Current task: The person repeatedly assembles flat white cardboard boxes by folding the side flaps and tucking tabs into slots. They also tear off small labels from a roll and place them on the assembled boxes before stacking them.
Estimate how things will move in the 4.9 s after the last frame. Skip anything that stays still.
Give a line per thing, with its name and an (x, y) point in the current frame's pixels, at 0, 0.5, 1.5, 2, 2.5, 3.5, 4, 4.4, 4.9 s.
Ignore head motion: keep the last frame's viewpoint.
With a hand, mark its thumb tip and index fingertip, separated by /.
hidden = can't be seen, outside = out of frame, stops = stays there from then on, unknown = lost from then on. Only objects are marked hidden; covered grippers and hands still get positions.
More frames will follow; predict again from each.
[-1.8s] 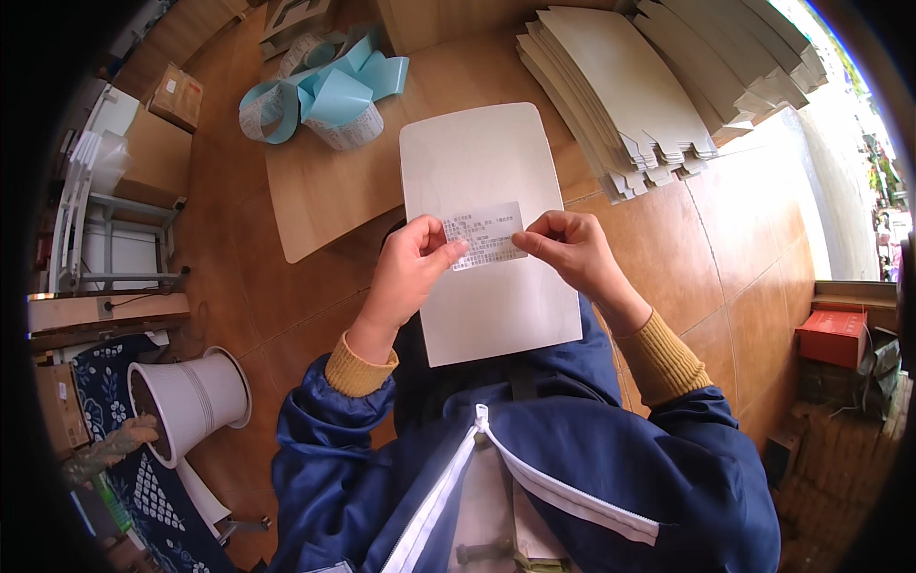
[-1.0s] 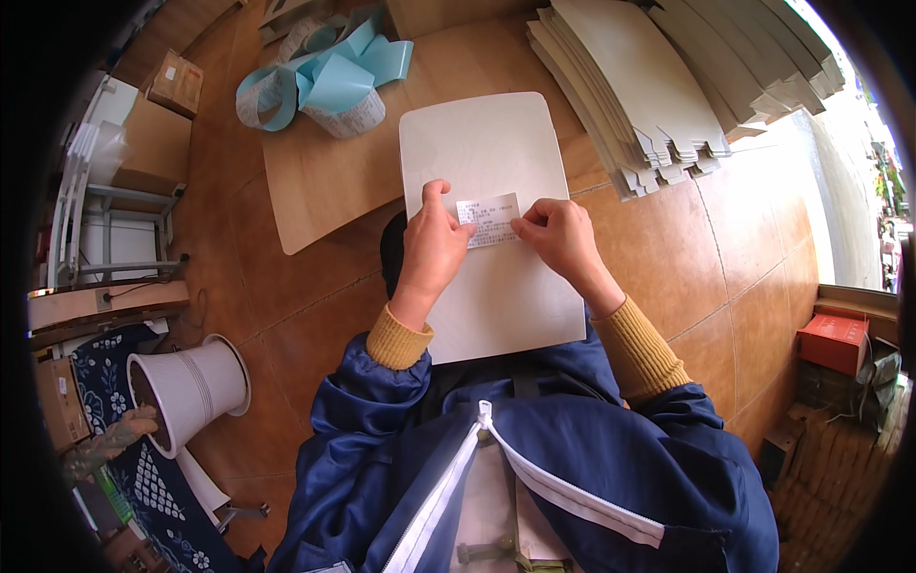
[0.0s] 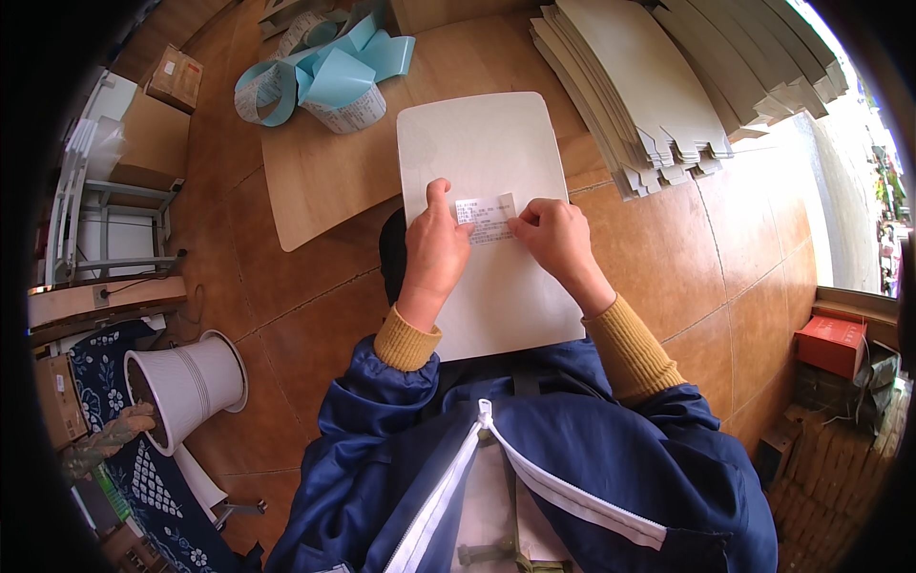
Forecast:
small printed label: (487, 219) (484, 221) (575, 86) hidden hidden hidden hidden hidden hidden
assembled white cardboard box: (487, 186) (490, 210) (614, 42) hidden hidden hidden hidden hidden hidden
white folding box with window and lettering: (640, 69) (640, 69) (640, 69) (640, 69) (640, 69) (614, 19) (590, 59) (522, 117) (362, 71)
left hand: (471, 225)/(446, 186) (439, 222)/(402, 210) (473, 68)/(453, 34) (489, 88)/(464, 67) (414, 158)/(393, 145) (449, 169)/(424, 131) (462, 62)/(450, 56) (392, 151)/(354, 133) (233, 150)/(266, 112)
right hand: (511, 222)/(526, 226) (512, 198)/(498, 196) (685, 283)/(698, 206) unknown

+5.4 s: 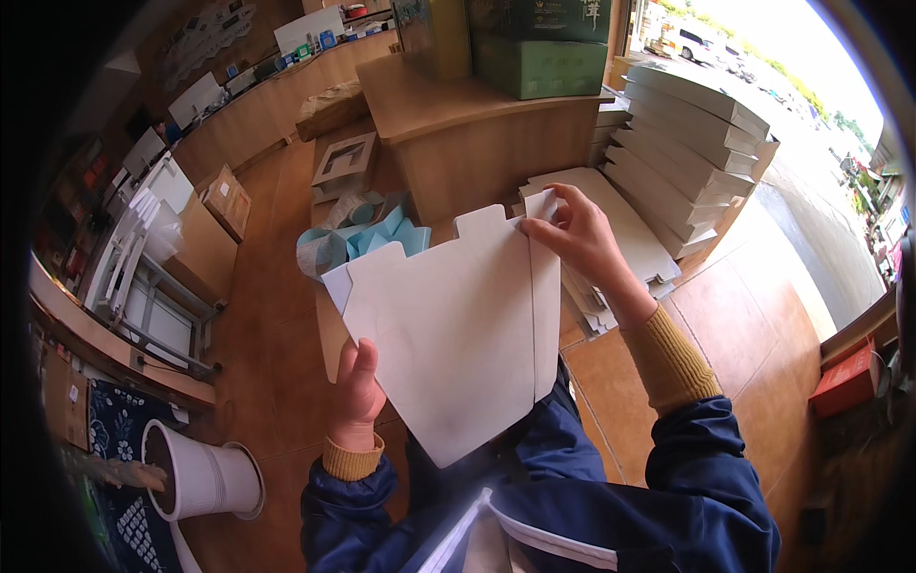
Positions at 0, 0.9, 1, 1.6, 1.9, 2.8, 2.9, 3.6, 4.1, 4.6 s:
white folding box with window and lettering: (451, 327) (451, 349) (446, 345) (447, 198) (444, 286) (444, 343) (448, 364) (486, 340) (474, 342) (491, 357)
left hand: (367, 340)/(390, 300) (375, 336)/(376, 303) (363, 333)/(365, 308) (443, 315)/(392, 246) (332, 298)/(338, 265) (339, 337)/(336, 287) (346, 323)/(339, 285) (409, 356)/(415, 330) (393, 349)/(405, 330) (367, 316)/(397, 293)
right hand: (525, 223)/(548, 189) (556, 266)/(566, 189) (553, 260)/(565, 190) (449, 340)/(430, 296) (520, 198)/(554, 139) (555, 264)/(530, 241) (561, 317)/(525, 270) (551, 298)/(542, 288) (536, 390)/(532, 358) (592, 296)/(580, 270)

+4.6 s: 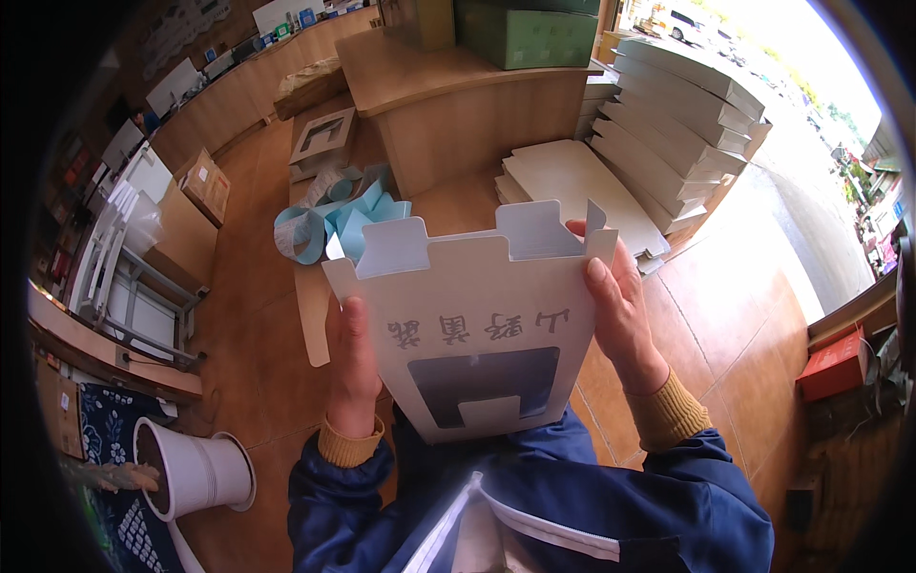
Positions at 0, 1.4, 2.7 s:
white folding box with window and lettering: (475, 337) (464, 377) (462, 378)
left hand: (342, 297)/(374, 271) (353, 309)/(385, 294) (360, 313)/(387, 301)
right hand: (583, 272)/(569, 244) (577, 302)/(570, 261) (565, 303)/(529, 311)

